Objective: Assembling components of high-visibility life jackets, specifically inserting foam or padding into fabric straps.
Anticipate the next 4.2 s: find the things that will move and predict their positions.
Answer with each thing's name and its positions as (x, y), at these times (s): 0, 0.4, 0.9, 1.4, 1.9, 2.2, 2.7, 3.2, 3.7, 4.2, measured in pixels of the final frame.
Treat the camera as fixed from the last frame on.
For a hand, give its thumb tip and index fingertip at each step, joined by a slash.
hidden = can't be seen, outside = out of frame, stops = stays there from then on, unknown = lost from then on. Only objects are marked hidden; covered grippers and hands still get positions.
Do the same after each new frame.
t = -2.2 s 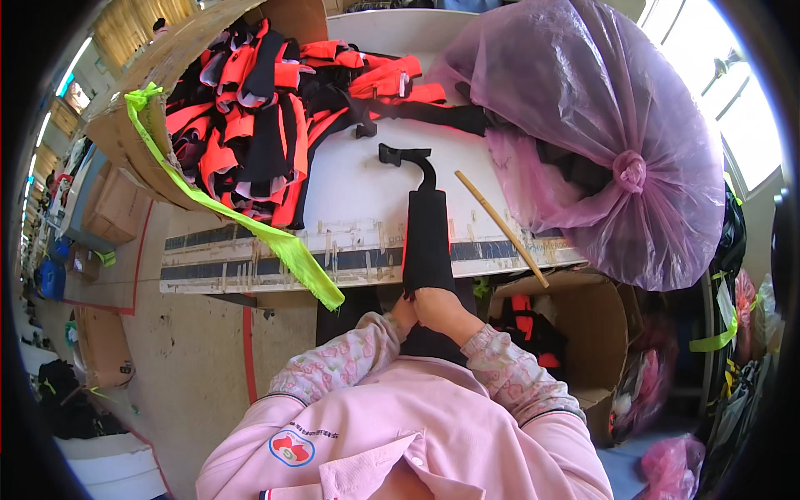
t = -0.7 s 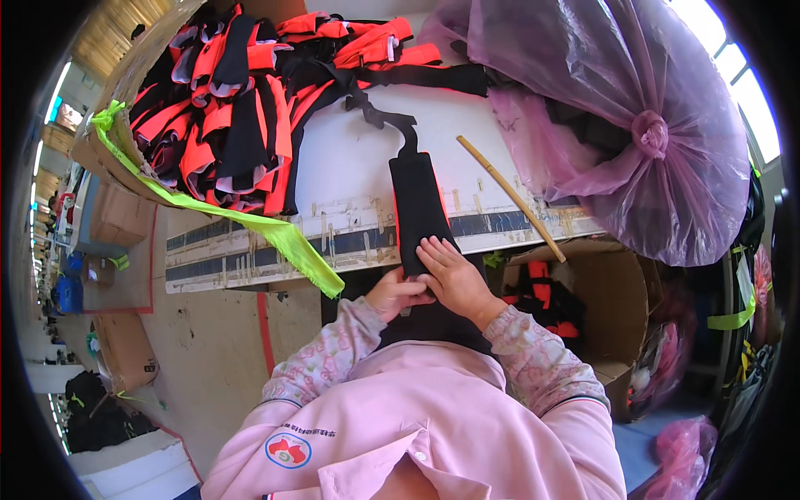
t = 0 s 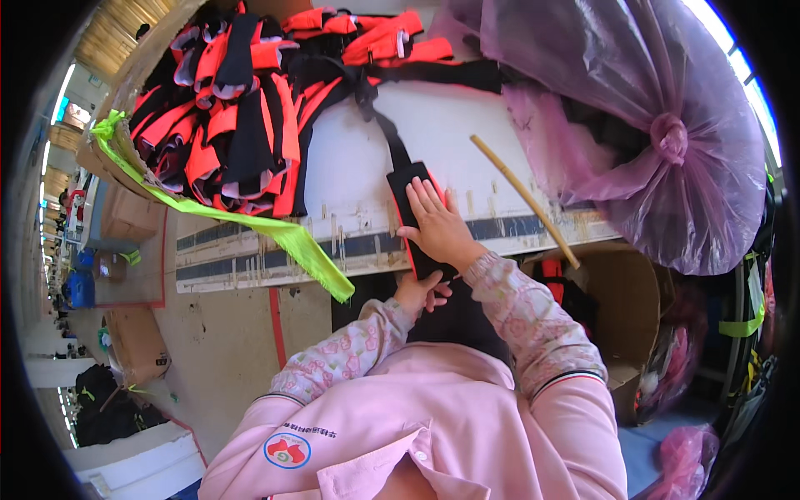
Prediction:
orange and black fabric pouch with strap: (419, 219) (419, 222) (454, 207) (427, 217) (399, 177) (388, 164) (416, 192) (430, 215) (428, 207) (553, 338)
wooden stick: (526, 200) (526, 200) (526, 200) (522, 186) (535, 199) (516, 250) (500, 261) (501, 274) (533, 266) (615, 224)
left hand: (441, 272)/(446, 281) (435, 269)/(441, 280) (404, 232)/(442, 242) (435, 195)/(441, 187) (360, 146)/(374, 136) (338, 141)/(354, 129) (391, 160)/(401, 153) (428, 192)/(430, 182) (409, 182)/(415, 169) (498, 271)/(503, 255)
right hand: (404, 230)/(417, 187) (418, 231)/(420, 190) (487, 251)/(485, 237) (562, 239)/(566, 227) (573, 251)/(575, 249) (557, 305)/(551, 313) (534, 293)/(529, 300) (497, 277)/(492, 282) (580, 292)/(569, 307) (643, 283)/(632, 294)

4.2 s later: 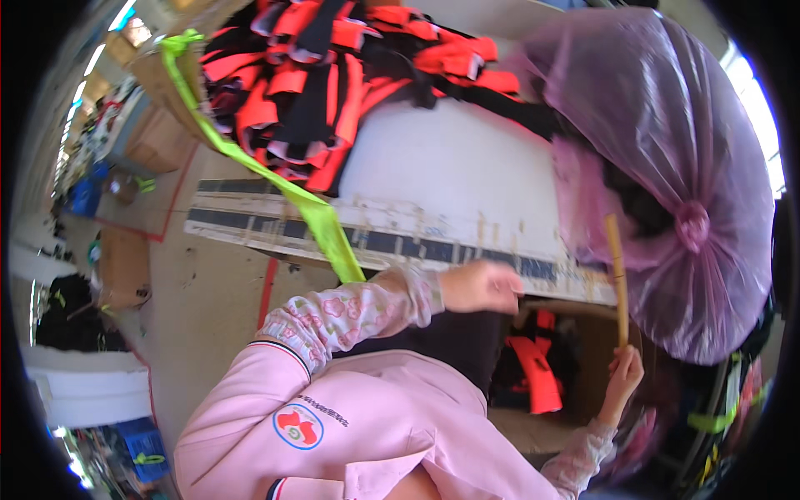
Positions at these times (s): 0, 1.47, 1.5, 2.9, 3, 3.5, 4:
wooden stick: (619, 285) (542, 86) (538, 85) (558, 172) (559, 178) (554, 193) (554, 193)
orange and black fabric pouch with strap: (519, 111) (519, 111) (519, 111) (435, 205) (443, 213) (465, 215) (421, 213)
left hand: (504, 299)/(511, 286) (442, 174)/(444, 181) (442, 176)/(443, 183) (461, 169)/(463, 134) (470, 176)/(477, 142) (448, 172)/(447, 163) (406, 251)/(410, 236)
right hand: (631, 347)/(618, 354) (570, 109)/(568, 107) (560, 99)/(557, 97) (576, 237)/(576, 216) (580, 234)/(582, 218) (473, 228)/(485, 209) (430, 244)/(446, 219)

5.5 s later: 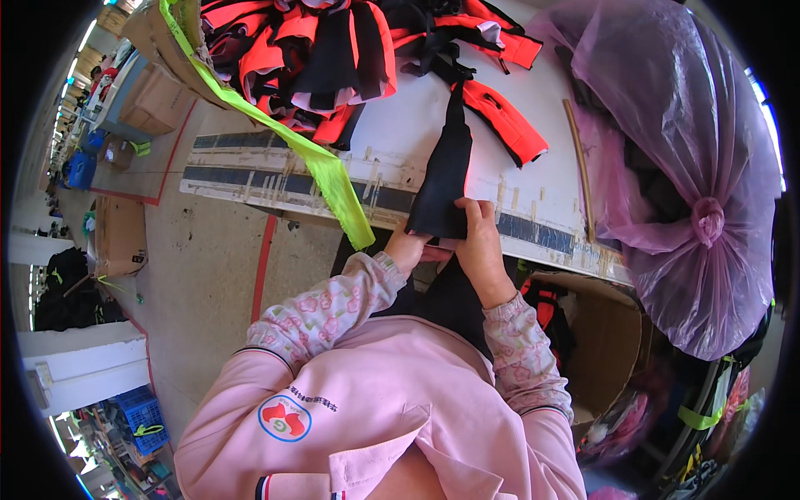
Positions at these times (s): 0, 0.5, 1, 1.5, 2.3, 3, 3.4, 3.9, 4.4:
wooden stick: (581, 169) (581, 169) (581, 169) (581, 169) (580, 157) (554, 287) (491, 325) (483, 290) (465, 267)
orange and black fabric pouch with strap: (444, 181) (437, 187) (447, 195) (447, 195) (449, 196) (452, 199) stops
left hand: (435, 226)/(442, 222) (434, 233)/(447, 238) (439, 243)/(450, 245) (441, 242)/(458, 246) (450, 241)/(463, 247) (454, 239)/(469, 248) (453, 240)/(468, 245) (459, 253)/(468, 257) (467, 265)/(471, 260)
right hand: (467, 235)/(465, 204) (460, 244)/(461, 212) (431, 193)/(449, 155) unknown

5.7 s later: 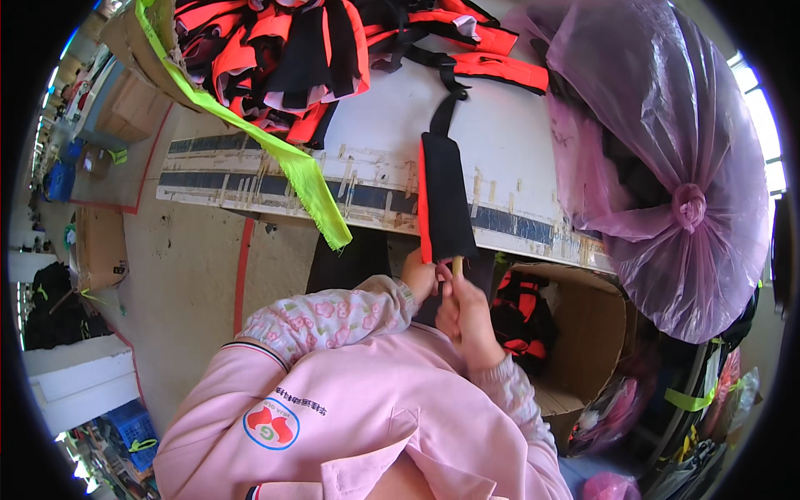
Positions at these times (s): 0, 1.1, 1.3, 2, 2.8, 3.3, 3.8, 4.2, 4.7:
wooden stick: (458, 266) (511, 223) (546, 197) (550, 168) stops
orange and black fabric pouch with strap: (444, 200) (424, 140) (408, 141) (430, 149) (455, 148) (461, 165) (451, 189) (447, 187) (461, 195)
dark gray foam pad: hidden hidden hidden hidden (491, 215) (449, 228) hidden hidden hidden
left hand: (439, 246)/(450, 250) (419, 189)/(433, 197) (411, 184)/(425, 189) (420, 201)/(431, 207) (457, 205)/(465, 210) (454, 220)/(466, 227) (447, 253)/(455, 257) (445, 250)/(453, 260) (449, 251)/(456, 248)
right hand: (461, 277)/(449, 294) (563, 257)/(578, 258) (586, 247)/(597, 247) (618, 162)/(616, 159) (480, 257)/(473, 232) (459, 237)/(459, 210) (447, 273)/(450, 272) (440, 271)/(446, 274) (431, 256)/(436, 262)

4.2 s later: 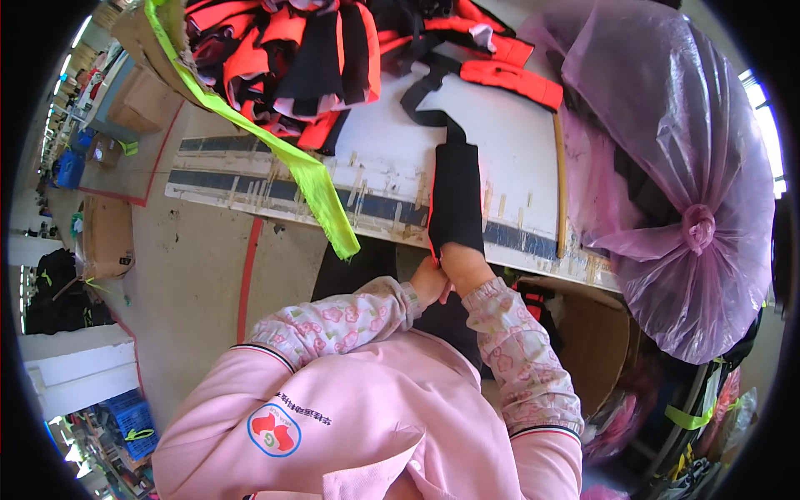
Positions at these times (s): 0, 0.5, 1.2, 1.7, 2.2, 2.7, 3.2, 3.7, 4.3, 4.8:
orange and black fabric pouch with strap: (456, 200) (470, 210) (467, 213) (460, 204) (453, 198) (445, 212) (479, 226) (589, 374) hidden hidden
orange and black fabric pouch with strap: (512, 81) (512, 81) (512, 81) (512, 81) (512, 81) (512, 81) (512, 81) (512, 81) (506, 147) (530, 218)
left hand: (452, 264)/(459, 274) (456, 264)/(463, 262) (460, 273)/(468, 273) (455, 257)/(459, 255) (441, 247)/(447, 257) (447, 266)/(447, 271) (465, 274)/(471, 295) (487, 112)/(482, 97) (478, 131)/(484, 113) (513, 226)/(523, 191)
right hand: (446, 284)/(451, 287) (437, 270)/(442, 276) (453, 273)/(449, 269) (459, 269)/(453, 240) (444, 269)/(450, 239) (417, 174)/(443, 138) (507, 291)/(497, 266) (638, 385)/(648, 364) (562, 165)/(555, 156) (524, 287)/(537, 216)

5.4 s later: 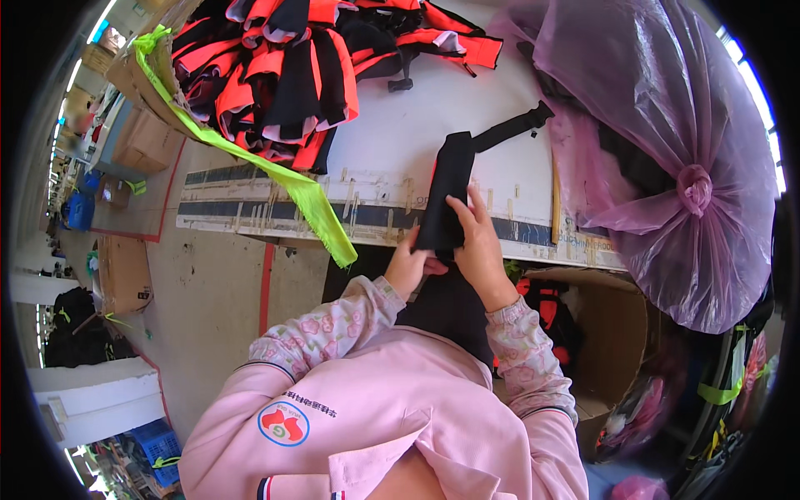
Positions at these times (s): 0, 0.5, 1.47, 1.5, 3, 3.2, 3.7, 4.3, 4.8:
wooden stick: (556, 187) (556, 187) (556, 187) (556, 187) (553, 218) (490, 325) (482, 302) (484, 288) (459, 285)
orange and black fabric pouch with strap: (448, 194) (448, 192) (443, 202) (443, 202) (462, 215) (463, 215) (466, 222) (453, 216) (444, 208)
left hand: (435, 246)/(431, 230) (429, 245)/(448, 260) (441, 247)/(457, 253) (442, 248)/(458, 255) (453, 252)/(468, 259) (454, 256)/(467, 259) (460, 266)/(473, 274) (463, 268)/(472, 274) (456, 258)/(467, 268)
right hand: (466, 245)/(454, 204) (463, 252)/(460, 202) (457, 256)/(457, 208) (456, 250)/(461, 201) (564, 276)/(559, 272) (530, 382)/(522, 387) (494, 324)/(486, 340) (497, 308)/(497, 319) (475, 318)/(468, 335)

